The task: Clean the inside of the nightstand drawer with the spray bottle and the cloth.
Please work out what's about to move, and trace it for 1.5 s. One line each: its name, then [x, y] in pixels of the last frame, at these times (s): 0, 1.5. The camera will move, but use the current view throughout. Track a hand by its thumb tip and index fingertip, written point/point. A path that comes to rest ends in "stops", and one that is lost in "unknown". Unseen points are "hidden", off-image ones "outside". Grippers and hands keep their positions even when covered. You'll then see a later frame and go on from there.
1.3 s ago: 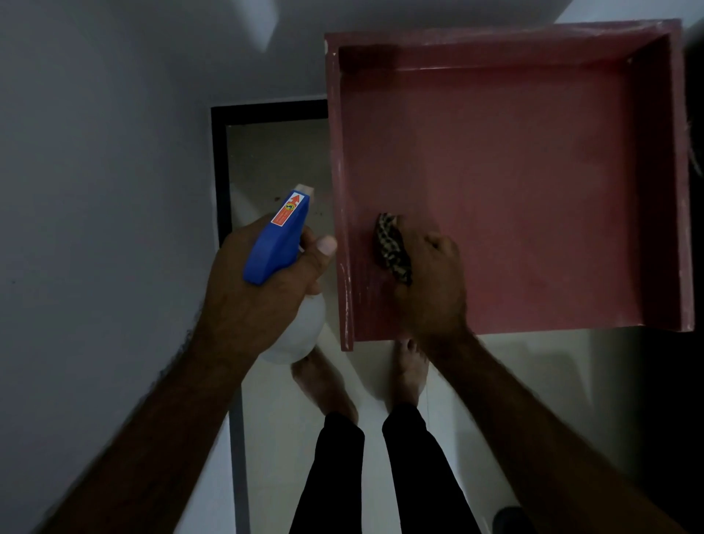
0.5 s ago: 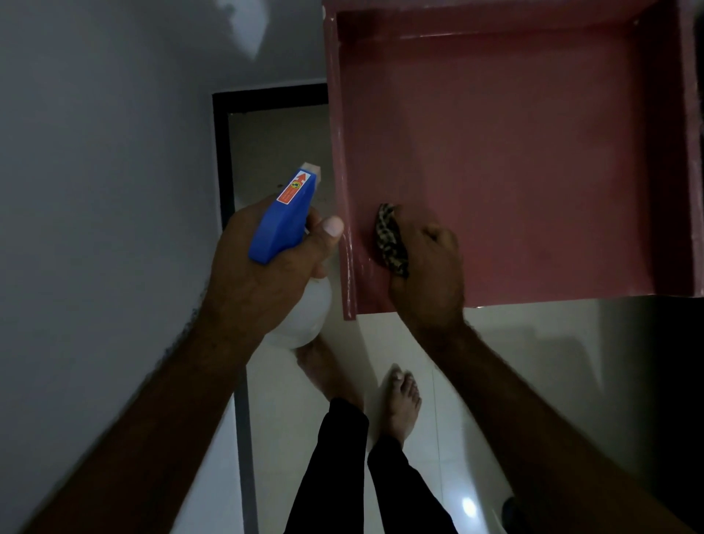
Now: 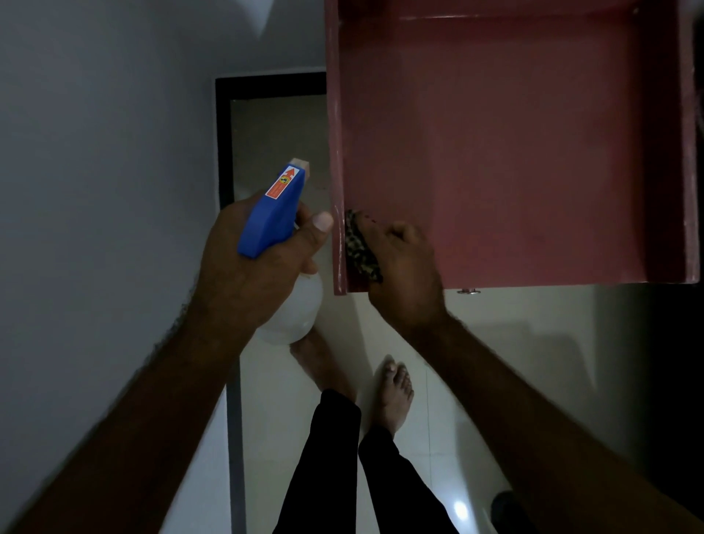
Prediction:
right hand: [379, 275]/[366, 218] [375, 256]/[367, 197]

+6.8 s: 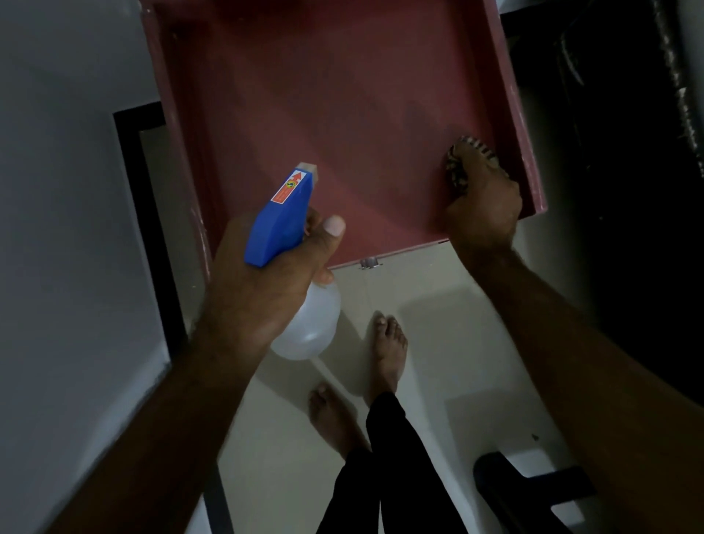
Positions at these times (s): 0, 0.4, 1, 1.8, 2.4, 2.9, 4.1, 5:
white spray bottle with blue trigger head: [292, 260] [230, 283] [122, 325] [74, 384] [184, 392] [173, 366] [131, 322] [104, 318]
dark checkered cloth: [462, 165] [365, 191] [257, 230] [243, 282] [297, 220] [293, 219] [239, 277] [212, 265]
right hand: [468, 198]/[465, 150] [367, 223]/[357, 183] [226, 256]/[221, 232] [274, 308]/[236, 255] [316, 252]/[308, 184] [312, 254]/[296, 180] [272, 297]/[222, 253] [249, 273]/[197, 240]

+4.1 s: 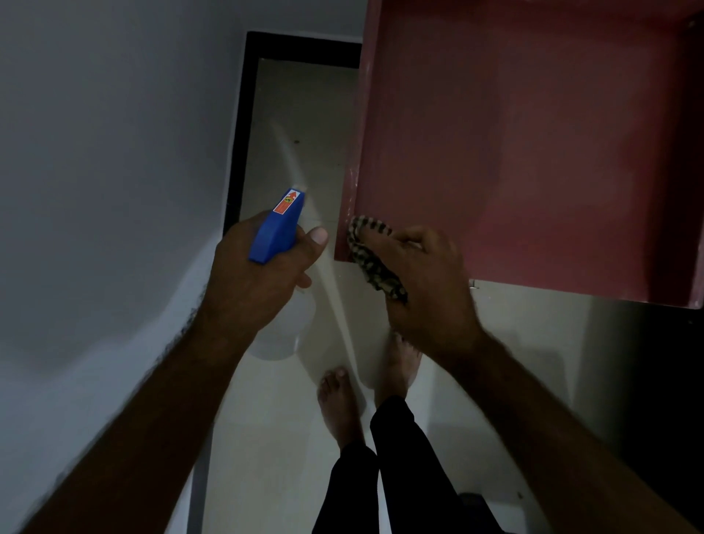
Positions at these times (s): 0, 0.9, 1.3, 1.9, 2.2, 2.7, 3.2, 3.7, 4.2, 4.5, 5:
white spray bottle with blue trigger head: [277, 266] [258, 253] [263, 245] [269, 210] [275, 202] [276, 159] [274, 140] [280, 120] [292, 127] [295, 121] [301, 84]
dark checkered cloth: [373, 257] [349, 234] [346, 259] [354, 207] [355, 214] [359, 155] [365, 125] [364, 121] [437, 126] [445, 112] [418, 114]
left hand: [317, 226]/[302, 244] [297, 208]/[286, 228] [300, 199]/[289, 218] [307, 160]/[295, 182] [312, 154]/[300, 171] [316, 114]/[306, 135] [316, 97]/[301, 121] [325, 80]/[309, 108] [336, 95]/[316, 117] [344, 88]/[316, 119] [347, 54]/[325, 72]
right hand: [393, 287]/[370, 227] [379, 255]/[347, 204] [377, 273]/[343, 234] [369, 224]/[348, 176] [377, 233]/[348, 185] [383, 183]/[359, 124] [391, 159]/[366, 92] [391, 148]/[365, 87] [449, 163]/[448, 86] [453, 157]/[453, 73] [434, 163]/[429, 77]

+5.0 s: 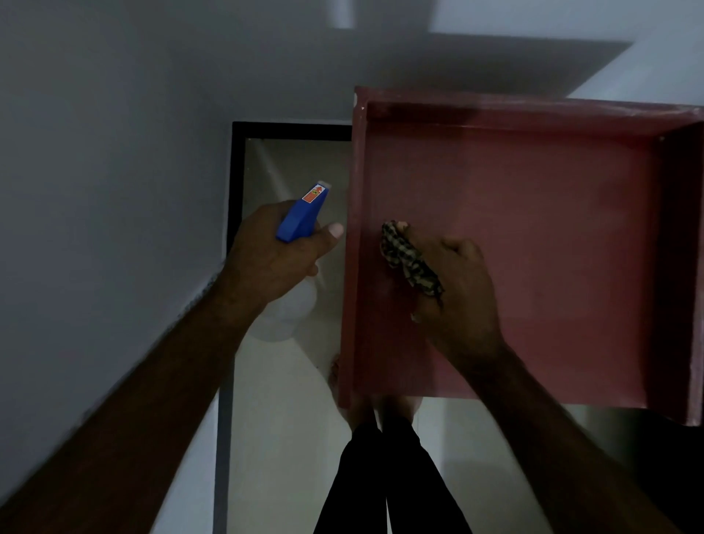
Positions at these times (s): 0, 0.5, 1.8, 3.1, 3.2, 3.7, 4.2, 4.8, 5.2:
white spray bottle with blue trigger head: [293, 253] [294, 257] [289, 238] [292, 194] [295, 192] [294, 187] [302, 184] [340, 175] [397, 167]
dark checkered cloth: [408, 259] [360, 283] [359, 227] [349, 122] [351, 119] [365, 117] [380, 119] [465, 119] [457, 122]
left hand: [335, 224]/[315, 236] [332, 226]/[315, 240] [328, 198]/[313, 219] [328, 159]/[316, 176] [333, 157]/[320, 174] [333, 151]/[320, 172] [349, 148]/[331, 172] [405, 132]/[376, 164] [472, 118]/[434, 152]
right hand: [427, 302]/[415, 228] [387, 307]/[356, 250] [386, 241]/[355, 190] [365, 140]/[354, 89] [373, 137]/[364, 83] [376, 138]/[373, 78] [390, 144]/[401, 81] [463, 144]/[486, 85] [465, 147]/[485, 85]

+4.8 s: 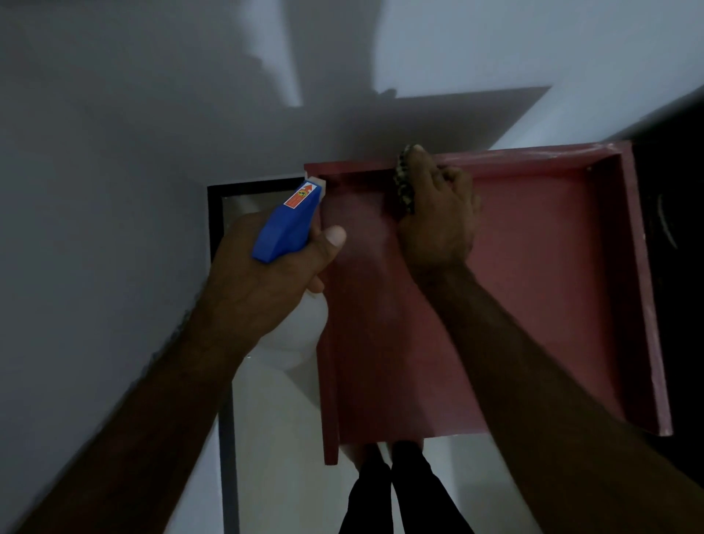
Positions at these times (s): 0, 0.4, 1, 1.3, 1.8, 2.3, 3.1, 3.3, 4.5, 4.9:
white spray bottle with blue trigger head: [286, 266] [330, 259] [420, 240] [432, 232] [448, 225] [485, 218] [512, 211] [497, 216] [395, 234] [400, 233]
dark checkered cloth: [406, 179] [399, 182] [504, 243] [501, 253] [507, 259] [528, 260] [546, 264] [541, 261] [424, 181] [431, 179]
left hand: [336, 225]/[319, 248] [386, 214]/[365, 236] [470, 203]/[442, 223] [477, 197]/[453, 206] [499, 194]/[462, 215] [539, 191]/[497, 209] [572, 186]/[525, 200] [557, 189]/[511, 207] [434, 199]/[421, 219] [440, 195]/[422, 219]
right hand: [408, 201]/[418, 150] [411, 202]/[418, 150] [518, 281]/[518, 218] [519, 286]/[516, 224] [524, 294]/[522, 234] [539, 297]/[544, 234] [555, 302]/[562, 239] [550, 298]/[558, 236] [428, 198]/[432, 154] [447, 193]/[447, 150]

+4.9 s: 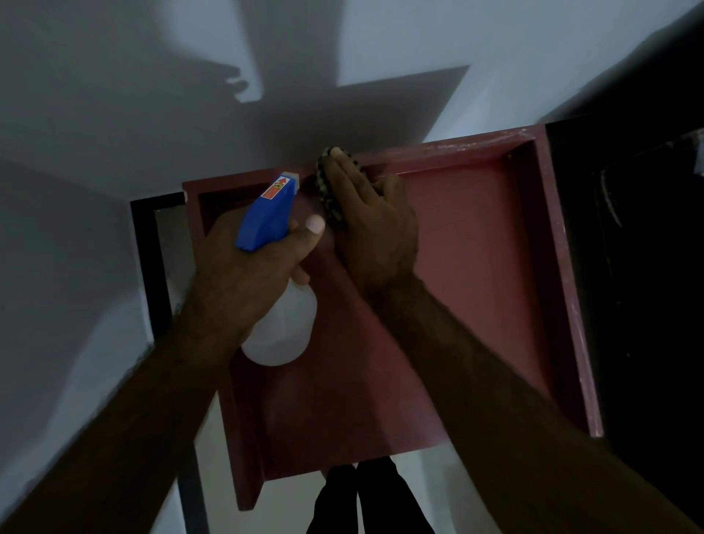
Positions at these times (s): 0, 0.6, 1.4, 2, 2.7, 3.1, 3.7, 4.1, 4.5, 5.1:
white spray bottle with blue trigger head: [273, 262] [290, 255] [337, 235] [365, 232] [387, 233] [402, 235] [411, 233] [415, 228] [421, 233] [477, 225]
dark checkered cloth: [328, 187] [377, 179] [379, 178] [406, 175] [466, 160] [458, 161] [505, 149] [509, 143] [497, 152] [645, 202]
left hand: [314, 214]/[301, 242] [340, 207]/[327, 230] [385, 188]/[362, 218] [416, 190]/[388, 221] [439, 191]/[410, 205] [455, 195]/[425, 218] [461, 197]/[428, 223] [469, 193]/[428, 221] [477, 200]/[432, 226] [545, 193]/[491, 211]
right hand: [350, 200]/[340, 153] [378, 204]/[385, 138] [385, 202]/[390, 146] [417, 203]/[419, 142] [476, 190]/[491, 124] [474, 195]/[486, 125] [504, 184]/[528, 120] [508, 181]/[538, 119] [493, 193]/[516, 126] [644, 204]/[649, 170]

